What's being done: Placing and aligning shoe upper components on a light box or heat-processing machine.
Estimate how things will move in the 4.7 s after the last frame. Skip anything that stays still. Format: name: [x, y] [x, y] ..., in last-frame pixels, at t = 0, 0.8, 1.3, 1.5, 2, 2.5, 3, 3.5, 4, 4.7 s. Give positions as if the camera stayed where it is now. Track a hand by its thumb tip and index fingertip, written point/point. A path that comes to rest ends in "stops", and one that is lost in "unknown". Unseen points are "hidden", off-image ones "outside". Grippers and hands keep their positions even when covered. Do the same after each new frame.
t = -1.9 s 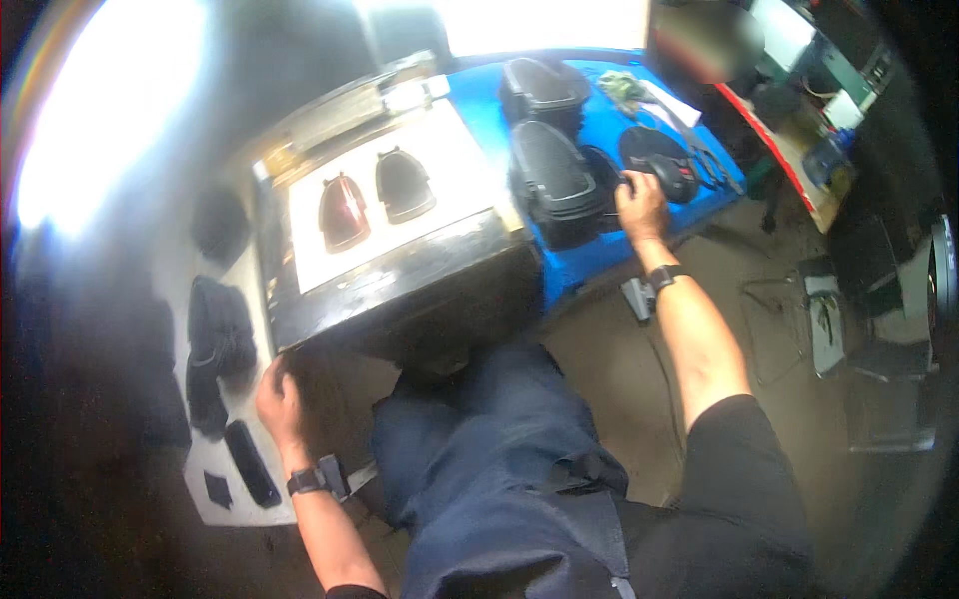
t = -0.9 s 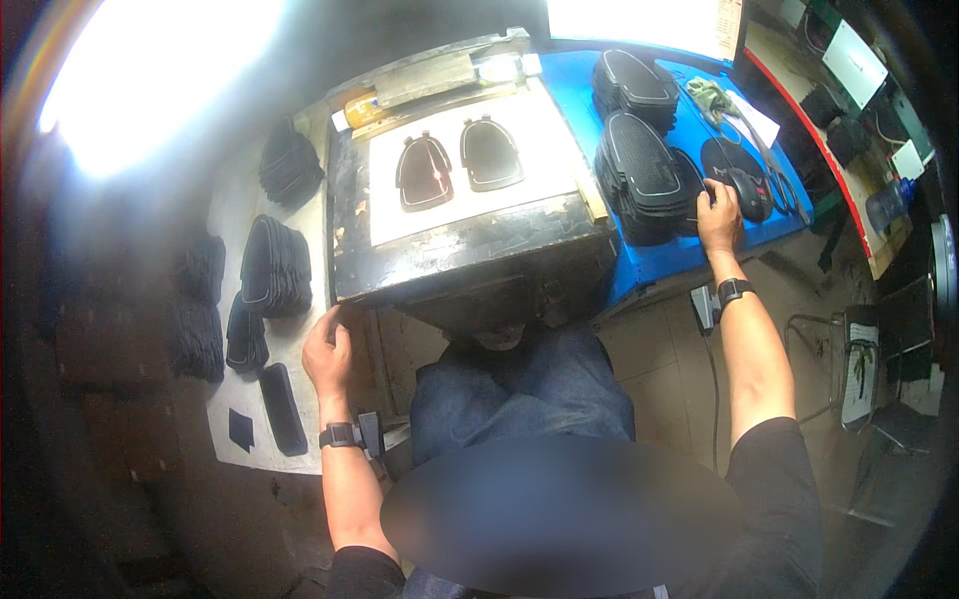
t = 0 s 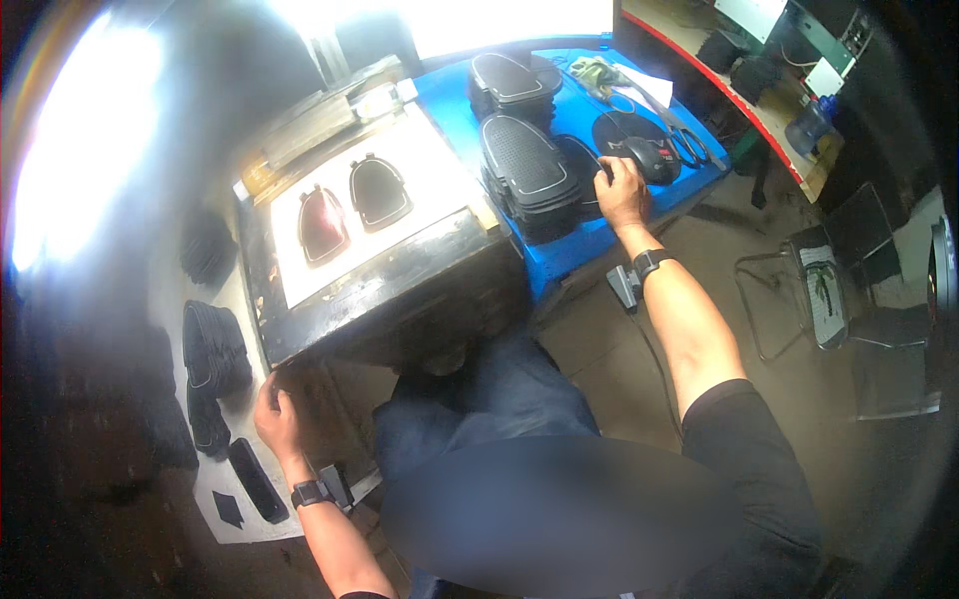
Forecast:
black shoe upper piece with white outline: [322, 226] [322, 226] [322, 226] [322, 226] [322, 226] [322, 226] [322, 226] [313, 231] [142, 369] [145, 362]
left hand: [280, 395]/[272, 376] [276, 395]/[269, 376] [265, 403]/[256, 383] [264, 401]/[255, 382] [268, 404]/[259, 383] [269, 401]/[256, 387] [277, 276]/[264, 269] [299, 239]/[298, 247] [172, 371]/[160, 366] [216, 334]/[170, 323]

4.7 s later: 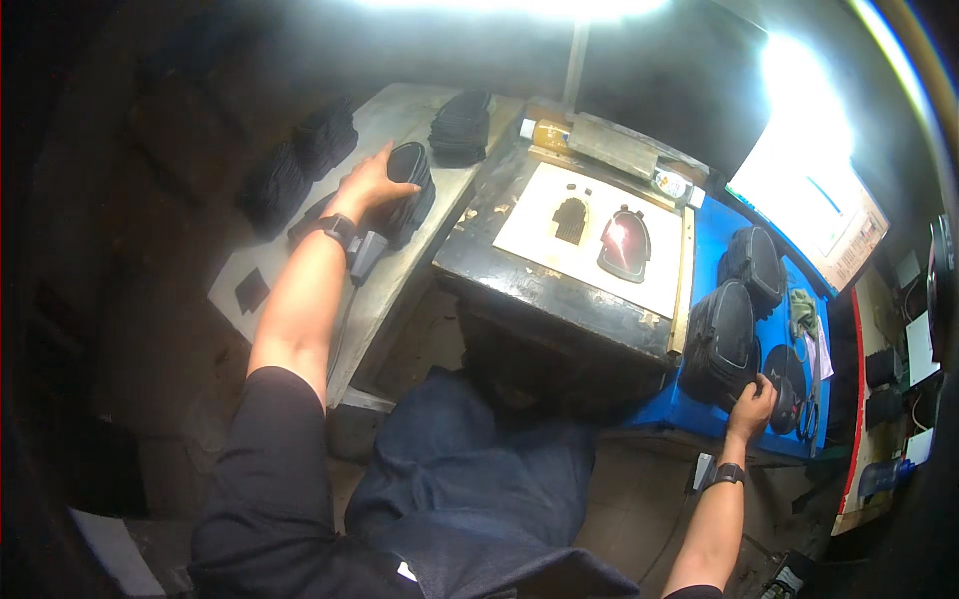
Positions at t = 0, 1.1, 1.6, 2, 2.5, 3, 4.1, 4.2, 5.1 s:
black shoe upper piece with white outline: [397, 177] [307, 159] [563, 218] stops
left hand: [413, 189]/[385, 140] [290, 160]/[298, 136] [549, 206]/[560, 192] [553, 208]/[562, 198] [555, 209]/[565, 199] [552, 207]/[562, 199] [549, 227]/[555, 206] stops

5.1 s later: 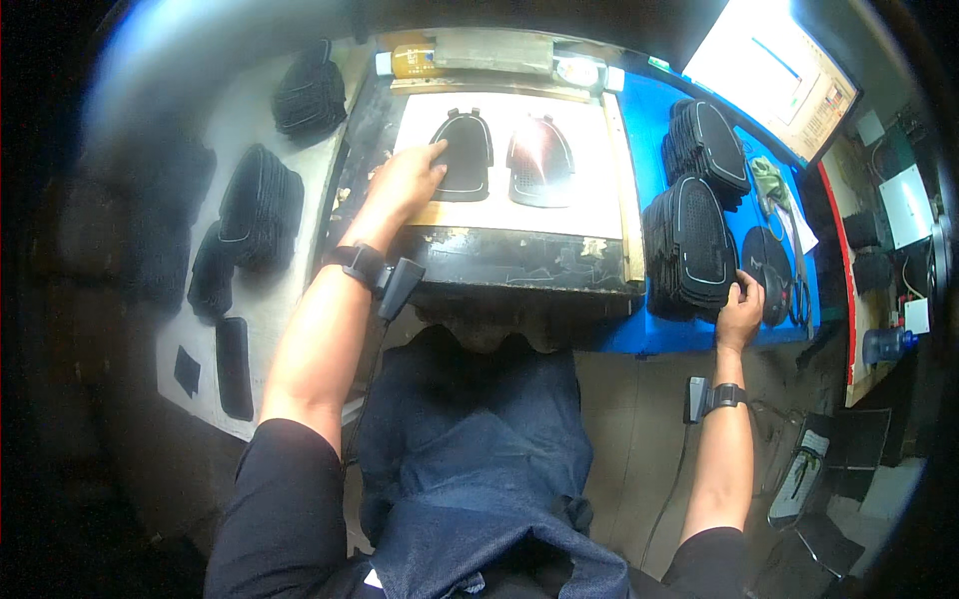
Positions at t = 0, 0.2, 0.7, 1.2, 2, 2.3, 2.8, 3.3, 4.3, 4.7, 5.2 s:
left hand: [444, 168]/[442, 143] [448, 168]/[444, 145] [460, 219]/[450, 214] [517, 520]/[535, 469] outside outside [351, 353]/[363, 321] [286, 288]/[290, 278] [282, 287]/[285, 276] stops
right hand: [737, 285]/[741, 271] [735, 282]/[738, 269] [736, 275]/[738, 264] [738, 267]/[741, 256] [740, 266]/[743, 254] [743, 264]/[746, 251] [741, 268]/[744, 257] [733, 276]/[737, 265] stops

